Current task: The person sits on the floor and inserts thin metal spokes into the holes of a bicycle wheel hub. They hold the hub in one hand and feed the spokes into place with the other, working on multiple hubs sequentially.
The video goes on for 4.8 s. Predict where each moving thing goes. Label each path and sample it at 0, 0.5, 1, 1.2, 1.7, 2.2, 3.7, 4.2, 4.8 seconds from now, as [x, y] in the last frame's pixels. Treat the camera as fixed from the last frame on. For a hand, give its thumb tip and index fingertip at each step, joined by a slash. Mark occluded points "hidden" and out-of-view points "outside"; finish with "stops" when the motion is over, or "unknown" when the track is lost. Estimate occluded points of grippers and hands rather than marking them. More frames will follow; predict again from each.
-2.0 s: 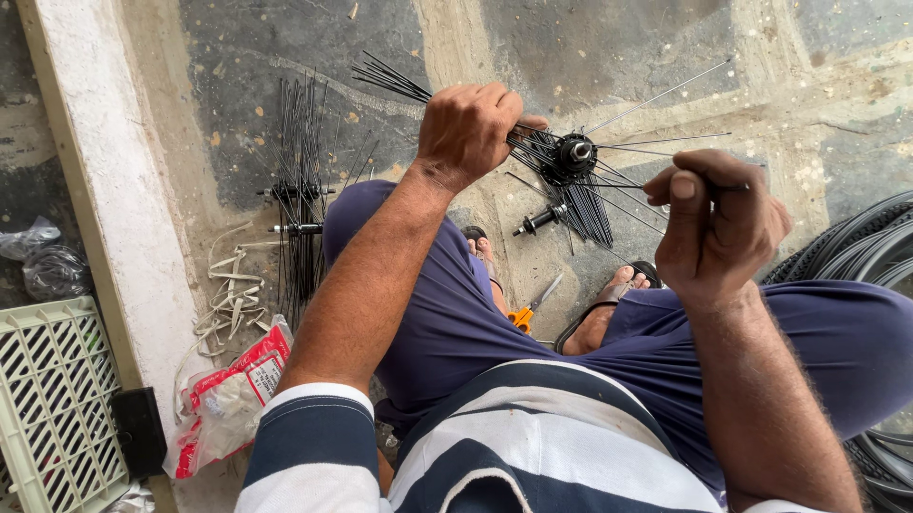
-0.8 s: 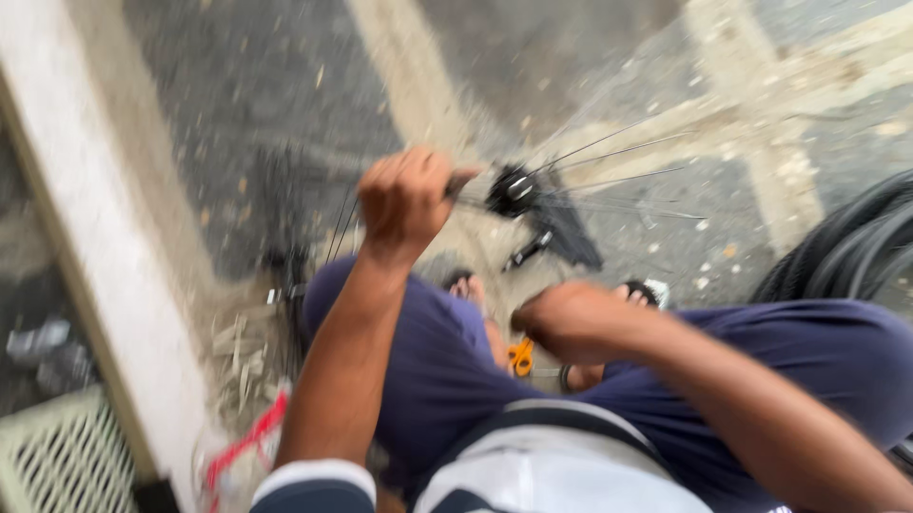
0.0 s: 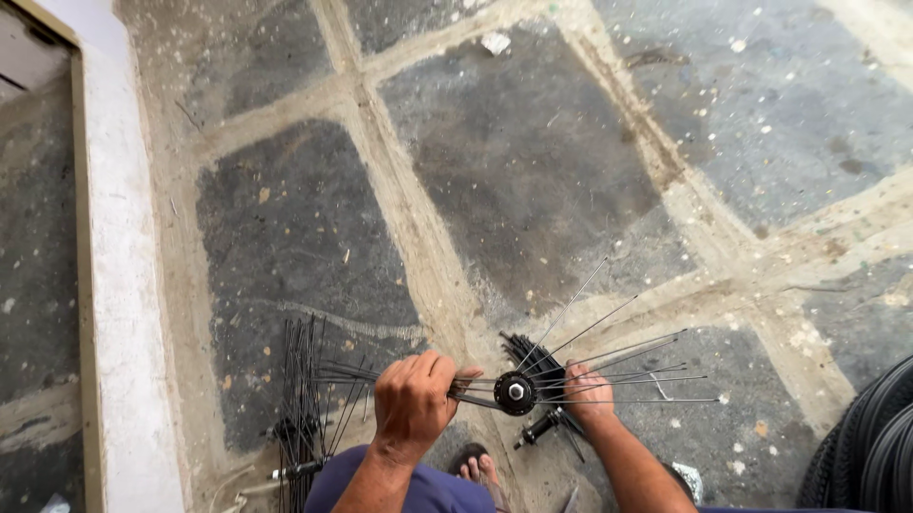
black wheel hub with spokes: [515, 392] [511, 387] [516, 430] [509, 453] [487, 502] [485, 491] [506, 488] [509, 484] [520, 476]
bunch of black spokes: hidden [662, 354] [904, 333] [866, 410] outside outside outside [581, 512] outside
left hand: [478, 368]/[440, 389] [474, 363]/[439, 378] [486, 395]/[444, 393] [488, 413]/[443, 405] [485, 453]/[435, 439] [484, 448]/[434, 438] [493, 442]/[441, 435] [495, 442]/[443, 432] [501, 432]/[448, 424]
right hand: [567, 364]/[568, 360] [644, 342]/[651, 344] [864, 322]/[863, 330] outside/[885, 411] outside outside outside outside/[554, 504] outside

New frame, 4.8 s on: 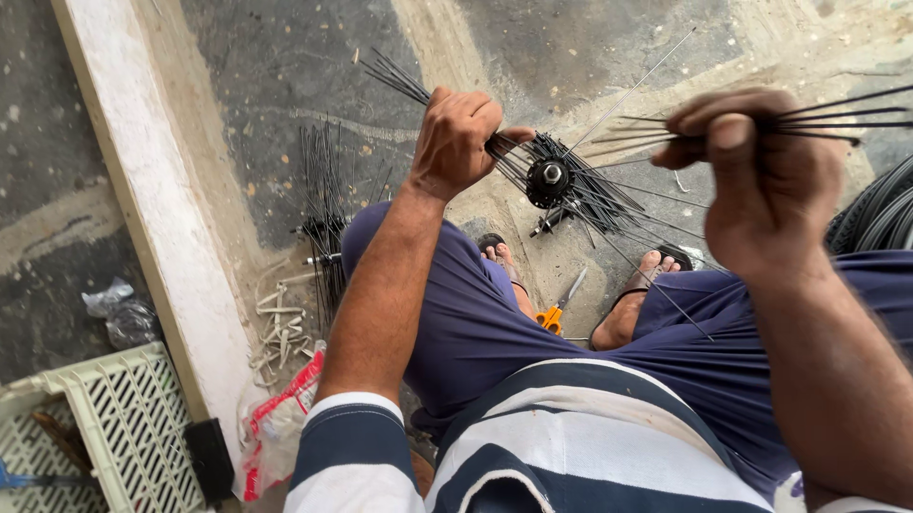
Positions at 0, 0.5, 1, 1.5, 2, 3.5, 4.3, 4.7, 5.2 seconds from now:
black wheel hub with spokes: [549, 180] [554, 174] [555, 174] [562, 167] [564, 167] [655, 156] [551, 121] [591, 152] [595, 172]
bunch of black spokes: [756, 127] [667, 152] [627, 168] [729, 185] [666, 175] hidden [669, 165] [825, 50] [739, 80]
left hand: [534, 133]/[481, 139] [537, 131]/[487, 137] [537, 129]/[486, 135] [541, 126]/[490, 133] [543, 127]/[493, 133] [695, 88]/[635, 72] [527, 94]/[462, 81] [552, 197]/[544, 134] [647, 197]/[615, 184]
right hand: [727, 128]/[694, 132] [631, 146]/[621, 159] [609, 158]/[611, 164] [696, 175]/[674, 177] [626, 164]/[623, 177] [721, 99]/[702, 64] [641, 178]/[650, 180] [776, 104]/[792, 123] [701, 133]/[721, 135]

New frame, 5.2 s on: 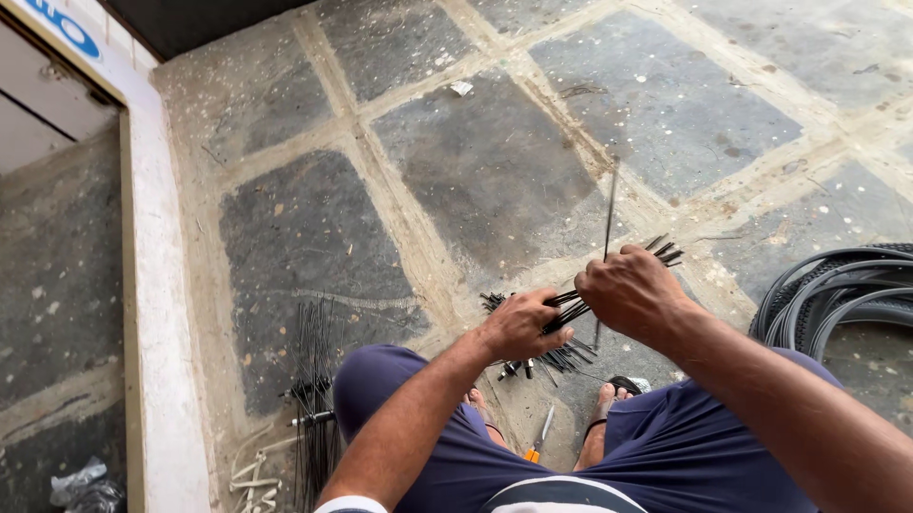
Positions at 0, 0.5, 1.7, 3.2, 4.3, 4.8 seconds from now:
black wheel hub with spokes: [531, 322] [471, 306] [459, 322] [454, 318] [437, 297] [438, 294]
bunch of black spokes: [606, 254] [678, 293] [535, 238] [486, 284] hidden hidden
left hand: [573, 337]/[551, 331] [487, 266]/[481, 288] [443, 269]/[456, 290] [438, 266]/[452, 289] [411, 252]/[426, 272] [411, 251]/[425, 270]
right hand: [594, 288]/[608, 288] [647, 267]/[629, 289] [524, 243]/[521, 253] [472, 287]/[474, 287] [524, 309]/[545, 287] [531, 312]/[532, 313]

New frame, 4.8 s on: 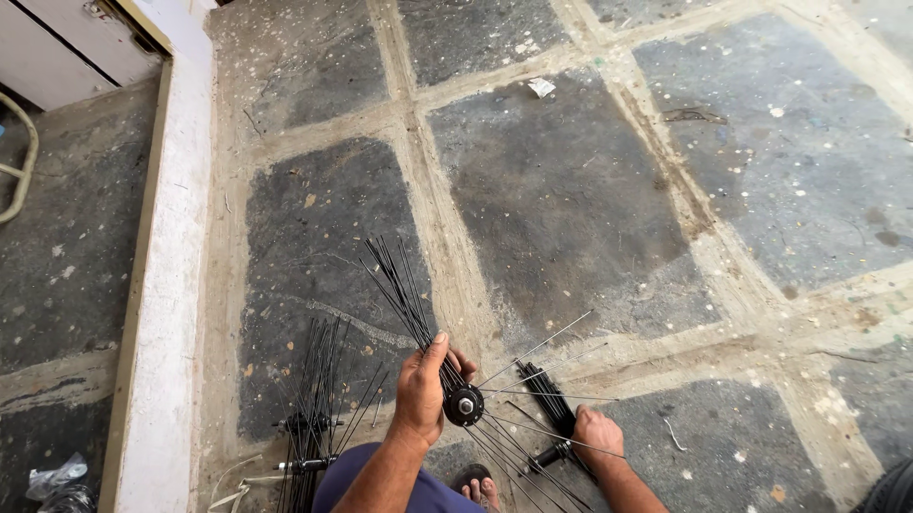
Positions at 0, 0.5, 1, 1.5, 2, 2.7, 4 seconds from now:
black wheel hub with spokes: [464, 405] [470, 400] [474, 392] [480, 392] [484, 418] stops
bunch of black spokes: hidden [612, 411] [658, 428] [782, 427] [621, 463] [545, 440] [563, 442]
left hand: [440, 337]/[453, 364] [445, 333]/[460, 358] [443, 329]/[459, 352] [447, 332]/[465, 352] [453, 352]/[469, 374] stops
right hand: [577, 413]/[577, 412] [613, 409]/[616, 415] [640, 391]/[648, 390] [740, 408]/[728, 396] [589, 456]/[568, 438] [513, 436]/[519, 433] [528, 432]/[533, 431]

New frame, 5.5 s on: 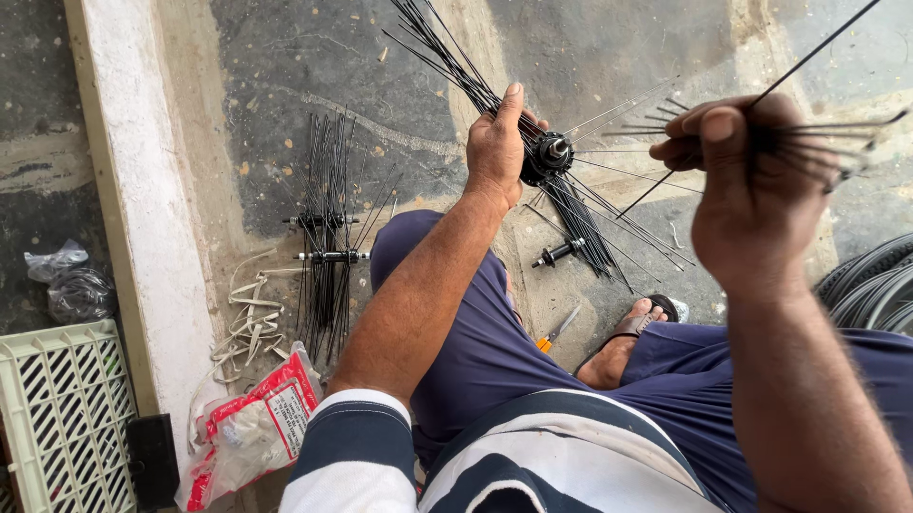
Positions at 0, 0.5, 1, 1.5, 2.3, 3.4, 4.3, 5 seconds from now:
bunch of black spokes: [756, 137] [749, 137] [672, 141] [731, 153] [710, 158] [780, 163] [669, 163] [677, 179]
right hand: [722, 117]/[701, 125] [713, 112]/[701, 122] [634, 123]/[627, 130] [687, 128]/[680, 124] [678, 133]/[661, 136] [792, 160]/[749, 168] [647, 152]/[619, 169] [644, 168]/[639, 152]

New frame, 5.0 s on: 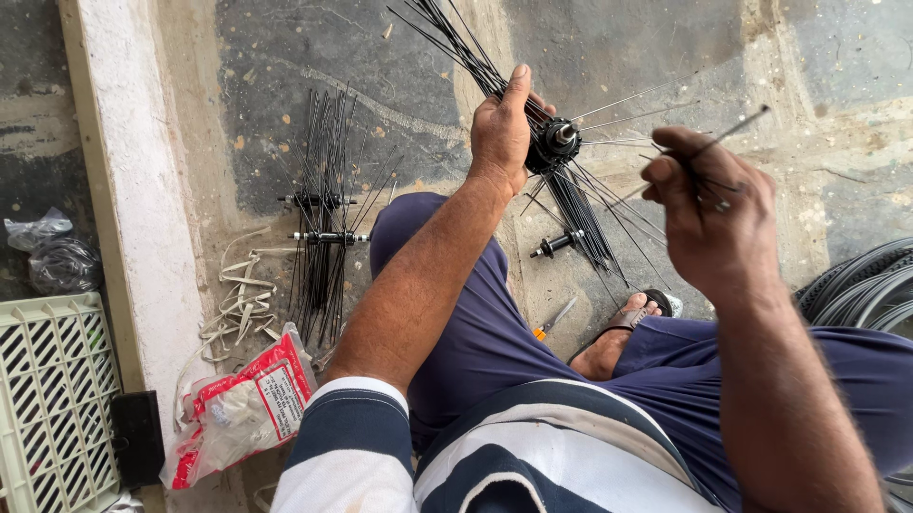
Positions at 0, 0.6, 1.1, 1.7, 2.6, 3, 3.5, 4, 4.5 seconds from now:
black wheel hub with spokes: [555, 141] [516, 160] [496, 138] [332, 74] [322, 214] [324, 217] [326, 208] stops
bunch of black spokes: [695, 168] [833, 214] [795, 208] [725, 226] [717, 228] [721, 232] [719, 216] [745, 202] [723, 201]
left hand: [518, 71]/[536, 103] [537, 81]/[539, 121] [558, 62]/[535, 100] [302, 10]/outside [251, 250]/[265, 246] [230, 322]/[256, 313] [207, 172]/[168, 166] [594, 235]/[556, 206] [570, 246]/[556, 235]
right hand: [662, 156]/[657, 139] [817, 197]/[812, 192] [784, 203]/[774, 199] [741, 205]/[732, 204] [705, 215]/[702, 219] [707, 221]/[705, 224] [708, 217]/[701, 209] [734, 203]/[730, 194] [711, 204]/[706, 197]

